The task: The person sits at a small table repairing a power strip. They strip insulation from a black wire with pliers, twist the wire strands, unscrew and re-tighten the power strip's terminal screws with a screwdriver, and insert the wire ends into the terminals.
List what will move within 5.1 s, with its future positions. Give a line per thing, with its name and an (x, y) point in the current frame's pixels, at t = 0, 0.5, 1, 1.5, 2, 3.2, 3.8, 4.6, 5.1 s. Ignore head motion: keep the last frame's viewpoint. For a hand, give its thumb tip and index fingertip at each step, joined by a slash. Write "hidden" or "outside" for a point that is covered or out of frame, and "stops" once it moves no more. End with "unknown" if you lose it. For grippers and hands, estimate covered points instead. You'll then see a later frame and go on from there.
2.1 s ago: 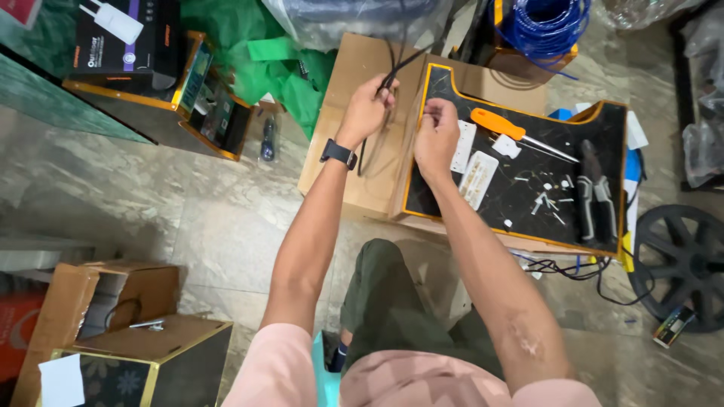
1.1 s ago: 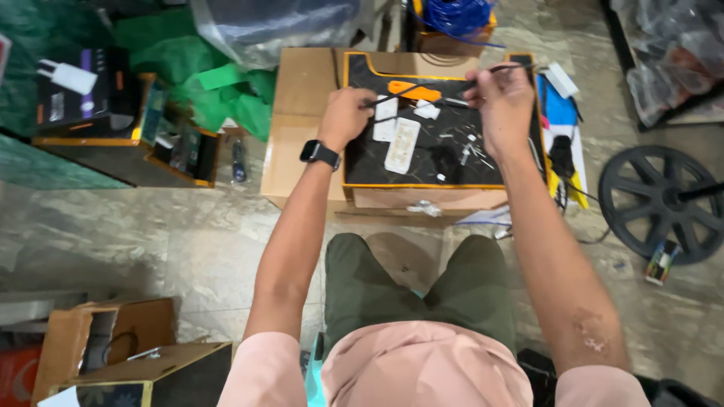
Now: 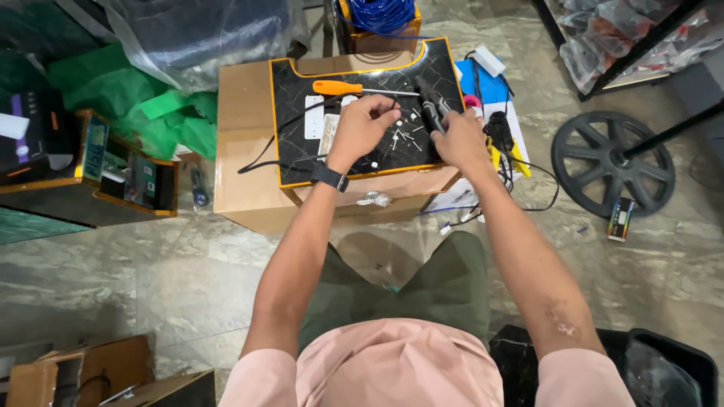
black wire: (290, 122) (284, 115) (276, 122) (276, 125) (277, 129) (281, 127) (278, 126) (279, 176) (277, 177)
black and grey pliers: (431, 111) (420, 95) (413, 106) (410, 110) (404, 114) (400, 134) (433, 131) (404, 125) (401, 126)
left hand: (396, 113)/(394, 106) (397, 94)/(393, 89) (393, 98)/(388, 93) (391, 103)/(387, 98) (391, 109)/(389, 105) (392, 145)/(381, 134) (371, 120)/(380, 126) (382, 118)/(381, 109) (384, 121)/(385, 111)
right hand: (435, 136)/(448, 126) (427, 125)/(418, 120) (416, 152)/(403, 119) (414, 157)/(400, 124) (408, 163)/(393, 130) (402, 175)/(397, 168) (422, 166)/(422, 154) (412, 172)/(400, 147) (406, 174)/(397, 150)

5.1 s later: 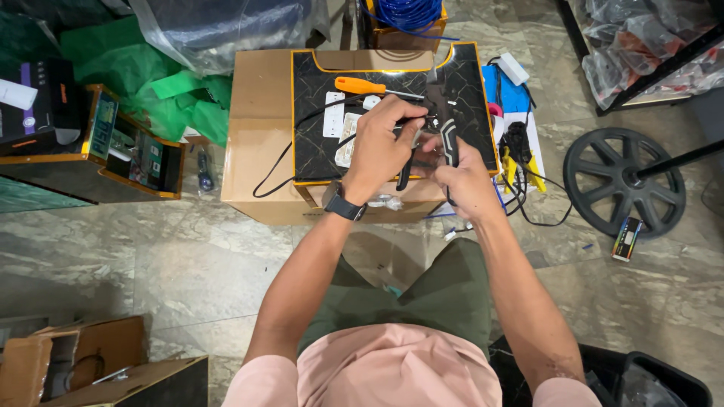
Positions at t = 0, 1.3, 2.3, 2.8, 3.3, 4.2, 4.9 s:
black wire: (301, 174) (389, 184) (353, 199) (351, 205) (352, 215) (313, 228) (377, 198)
black and grey pliers: (434, 127) (456, 127) (462, 116) stops
left hand: (418, 121)/(421, 110) (411, 104)/(394, 117) (376, 122)/(391, 135) (375, 138)/(378, 128) (354, 130)/(355, 121) (390, 121)/(394, 118) (394, 122)/(396, 119)
right hand: (436, 178)/(428, 152) (443, 156)/(449, 136) (413, 120)/(410, 119) (385, 118)/(385, 122) (433, 101)/(430, 105) (438, 124)/(435, 118) (417, 114)/(413, 114)

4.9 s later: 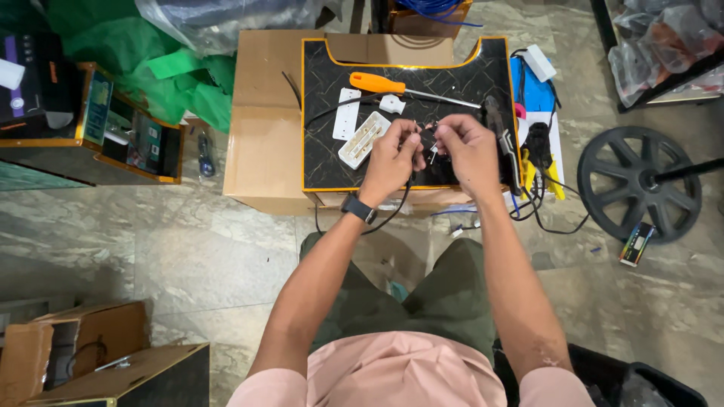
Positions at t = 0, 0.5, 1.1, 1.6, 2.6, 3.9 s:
black wire: (395, 214) (394, 218) (391, 218) (391, 221) (390, 219) (383, 226)
right hand: (442, 127)/(439, 126) (429, 133)/(427, 133) (437, 136)/(432, 127) (440, 137)/(439, 130) (431, 141)/(438, 126) (434, 157)/(426, 143)

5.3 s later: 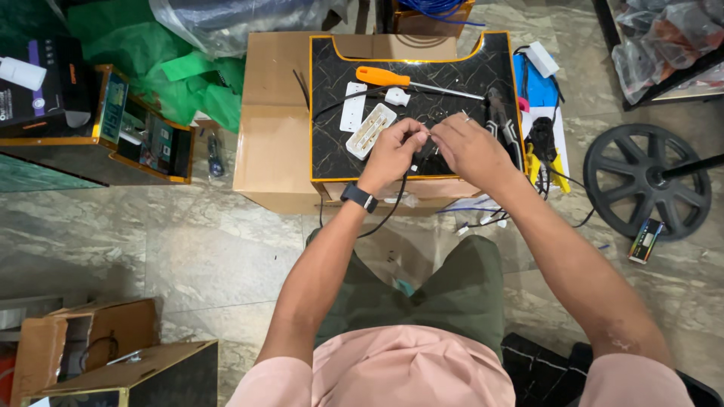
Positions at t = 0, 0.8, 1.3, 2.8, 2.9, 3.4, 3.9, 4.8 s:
left hand: (424, 135)/(425, 135) (430, 140)/(431, 122) (431, 142)/(426, 124) (437, 147)/(423, 131) (437, 149)/(422, 134) (438, 151)/(425, 134) (435, 147)/(429, 141) (429, 144)/(429, 141)
right hand: (433, 142)/(434, 133) (469, 121)/(467, 126) (462, 133)/(462, 130) (451, 125)/(452, 123) (446, 126)/(449, 122) (439, 131)/(440, 128) (446, 124)/(444, 119) (438, 137)/(437, 120)

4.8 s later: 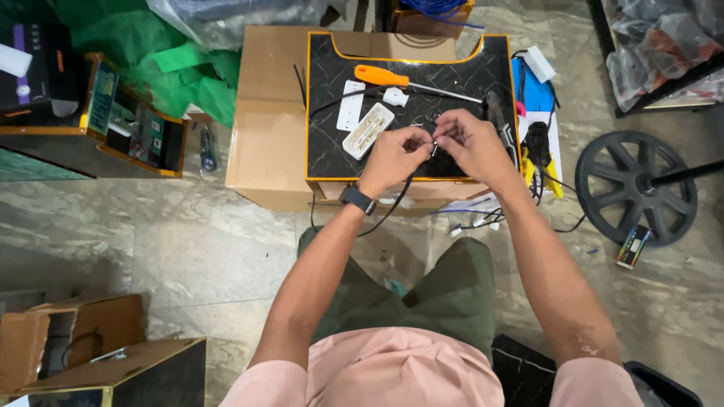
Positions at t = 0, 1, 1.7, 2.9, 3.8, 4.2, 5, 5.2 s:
black wire: (389, 213) (390, 214) (393, 219) (393, 214) (381, 213) (332, 246) (291, 205) (297, 197)
left hand: (429, 145)/(429, 142) (427, 144)/(430, 142) (426, 144)/(428, 142) (424, 141)/(425, 139) (418, 134)/(423, 135) (344, 148)/(350, 150) stops
right hand: (439, 138)/(438, 122) (440, 146)/(436, 137) (435, 144)/(439, 147) (436, 149)/(440, 145) (429, 153)/(430, 142) (381, 170)/(374, 162) (372, 147)/(365, 135) (368, 157)/(365, 133)

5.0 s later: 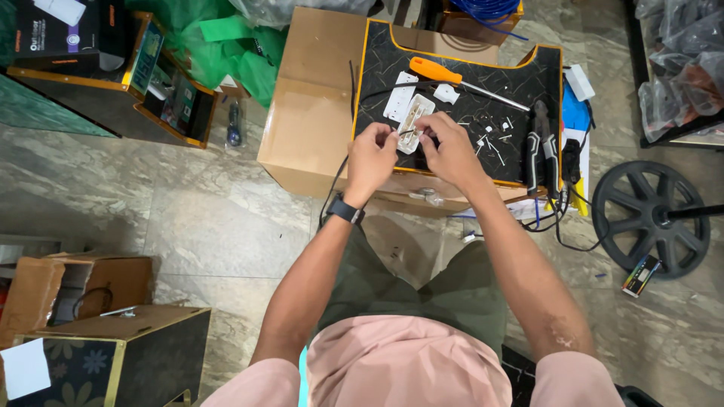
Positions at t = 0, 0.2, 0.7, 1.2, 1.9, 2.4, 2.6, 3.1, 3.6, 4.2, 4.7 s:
black wire: (334, 184) (338, 178) (365, 198) (363, 192) (365, 186) (357, 179) (358, 178) (354, 182) (353, 183) (353, 190) (354, 191)
orange-handled screwdriver: (462, 80) (462, 80) (462, 80) (462, 80) (462, 80) (462, 80) (462, 80) (462, 80) (464, 79) (481, 62) (461, 85)
left hand: (395, 132)/(392, 134) (394, 133)/(392, 138) (391, 133)/(386, 132) (391, 131)/(388, 132) (394, 128)/(392, 130) (406, 125)/(412, 118) (408, 138)/(410, 124) (408, 138)/(413, 128) (409, 137)/(413, 127) (405, 136)/(416, 125) (397, 133)/(411, 127)
right hand: (421, 138)/(417, 126) (417, 147)/(418, 123) (407, 146)/(413, 133) (410, 144)/(415, 133) (417, 141)/(418, 134) (420, 139)/(421, 132) (421, 138)/(422, 131) (435, 131)/(427, 124) (480, 86)/(476, 82) (469, 75)/(465, 76) (451, 97)/(444, 100)

